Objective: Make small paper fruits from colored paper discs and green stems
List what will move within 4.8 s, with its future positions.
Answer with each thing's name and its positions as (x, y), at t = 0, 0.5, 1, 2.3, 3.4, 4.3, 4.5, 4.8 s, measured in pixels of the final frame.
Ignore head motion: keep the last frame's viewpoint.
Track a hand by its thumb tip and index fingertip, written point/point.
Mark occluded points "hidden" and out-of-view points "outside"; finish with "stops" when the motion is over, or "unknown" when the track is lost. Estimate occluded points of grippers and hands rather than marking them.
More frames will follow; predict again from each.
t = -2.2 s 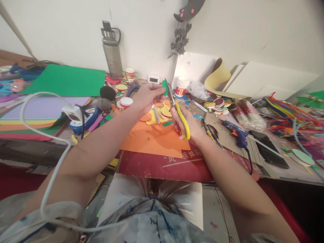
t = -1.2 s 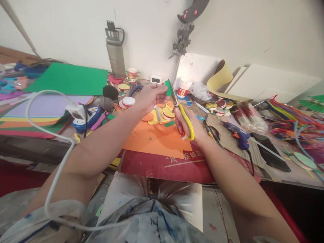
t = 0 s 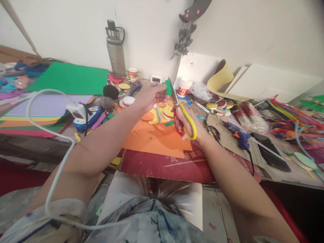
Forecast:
green paper stem with leaf: (168, 87) (169, 88) (169, 88) (165, 90) (178, 106) (185, 108) (182, 111) (180, 112)
left hand: (172, 85)/(166, 89) (173, 84)/(166, 88) (173, 85)/(165, 89) (168, 89)/(160, 89) (178, 106)/(173, 108) (148, 119)/(148, 112) (147, 118)/(148, 111) (162, 106)/(160, 105)
right hand: (175, 106)/(175, 116) (174, 106)/(177, 116) (174, 106)/(177, 116) (178, 104)/(178, 110) (176, 110)/(173, 103) (178, 104)/(183, 106) (178, 103)/(181, 108) (176, 104)/(180, 105)

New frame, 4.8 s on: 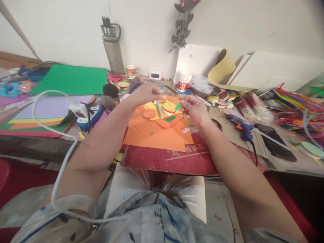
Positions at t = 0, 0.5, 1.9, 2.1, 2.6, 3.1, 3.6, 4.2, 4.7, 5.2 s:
green paper stem with leaf: (179, 106) (171, 100) (178, 105) (178, 105) (181, 103) (189, 95) (191, 94) (191, 94) (190, 94) (188, 96)
orange paper disc: (149, 113) (149, 113) (149, 113) (151, 114) (162, 98) (173, 98) (175, 99) (177, 102) (178, 104) (178, 106)
left hand: (161, 102)/(159, 100) (176, 106)/(172, 102) (149, 113)/(150, 106) (147, 117)/(149, 110) (161, 100)/(160, 98) (176, 97)/(171, 95) (175, 99)/(171, 93) (178, 105)/(177, 101) (179, 107)/(180, 102) (184, 106)/(179, 103)
right hand: (175, 98)/(180, 99) (182, 103)/(185, 104) (171, 108)/(177, 107) (171, 108)/(177, 108) (174, 104)/(181, 105) (182, 92)/(189, 99) (184, 92)/(190, 99) (185, 93)/(190, 99) (184, 92)/(189, 100) (182, 96)/(188, 101)

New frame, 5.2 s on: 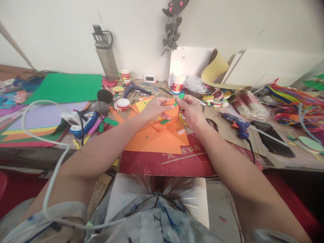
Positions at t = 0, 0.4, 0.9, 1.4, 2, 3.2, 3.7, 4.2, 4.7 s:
green paper stem with leaf: (180, 98) (182, 98) (170, 111) (166, 122) stops
orange paper disc: (172, 108) (169, 106) (159, 97) (157, 96) (154, 94) stops
yellow-topped stack of paper discs: (164, 111) (164, 111) (164, 111) (164, 111) (164, 111) (170, 100) stops
left hand: (178, 108)/(173, 105) (171, 105)/(169, 104) (162, 96)/(160, 95) unknown
right hand: (174, 98)/(181, 103) (175, 97)/(182, 102) (163, 115)/(169, 113) (170, 109)/(172, 110) (169, 111)/(168, 100) (169, 103)/(172, 97) (178, 97)/(180, 90) (192, 99)/(192, 96) (189, 97)/(190, 101)

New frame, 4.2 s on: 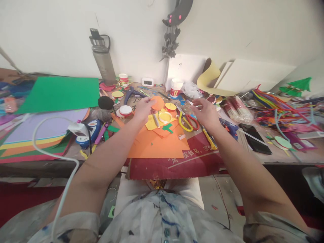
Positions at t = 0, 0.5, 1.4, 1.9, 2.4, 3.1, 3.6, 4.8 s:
orange paper disc: (157, 103) (156, 102) (157, 103) (157, 103) (159, 103) (163, 107) (164, 109) (166, 110)
blue hot glue gun: (231, 128) (231, 128) (229, 126) (230, 126) (237, 122) (223, 110) (189, 107) (187, 108)
left hand: (160, 99)/(156, 101) (159, 97)/(156, 100) (157, 100)/(157, 100) (157, 100)/(156, 100) (161, 101)/(157, 101) (165, 105)/(164, 105) (166, 108)/(165, 105) (167, 111)/(168, 107)
right hand: (191, 106)/(191, 103) (189, 106)/(189, 108) (229, 127)/(230, 129) (228, 133)/(234, 135) (235, 130)/(240, 135) (212, 119)/(217, 112) (186, 117)/(185, 106) (184, 117)/(184, 105)

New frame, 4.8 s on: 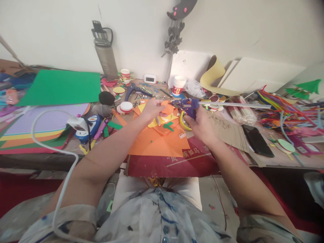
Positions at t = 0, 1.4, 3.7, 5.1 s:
orange paper disc: (167, 108) (168, 108) (161, 101) (162, 101)
blue hot glue gun: (189, 107) (189, 108) hidden (227, 125)
left hand: (168, 109)/(169, 105) (169, 109)/(170, 105) (163, 104)/(159, 99) (164, 104)/(164, 100)

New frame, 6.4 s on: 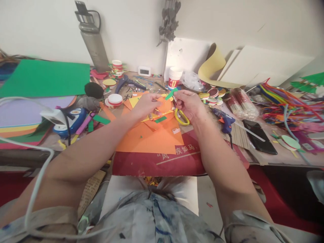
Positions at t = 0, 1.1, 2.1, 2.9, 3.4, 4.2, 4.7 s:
green paper stem with leaf: (172, 94) (169, 98) (169, 98) (168, 98) (167, 98) (180, 90) (179, 92)
orange paper disc: (164, 105) (164, 104) (165, 106) (164, 106) (163, 106) (172, 99) (171, 101)
left hand: (164, 105)/(166, 102) (164, 106)/(167, 103) (170, 105)/(166, 104) (165, 105)/(164, 104) (165, 105)/(163, 104) (158, 96)/(157, 95) (160, 117)/(156, 109)
right hand: (168, 91)/(176, 96) (169, 96)/(173, 99) (169, 96)/(172, 99) (167, 95)/(171, 99) (165, 96)/(170, 100) (174, 93)/(179, 98) (174, 96)/(178, 99)

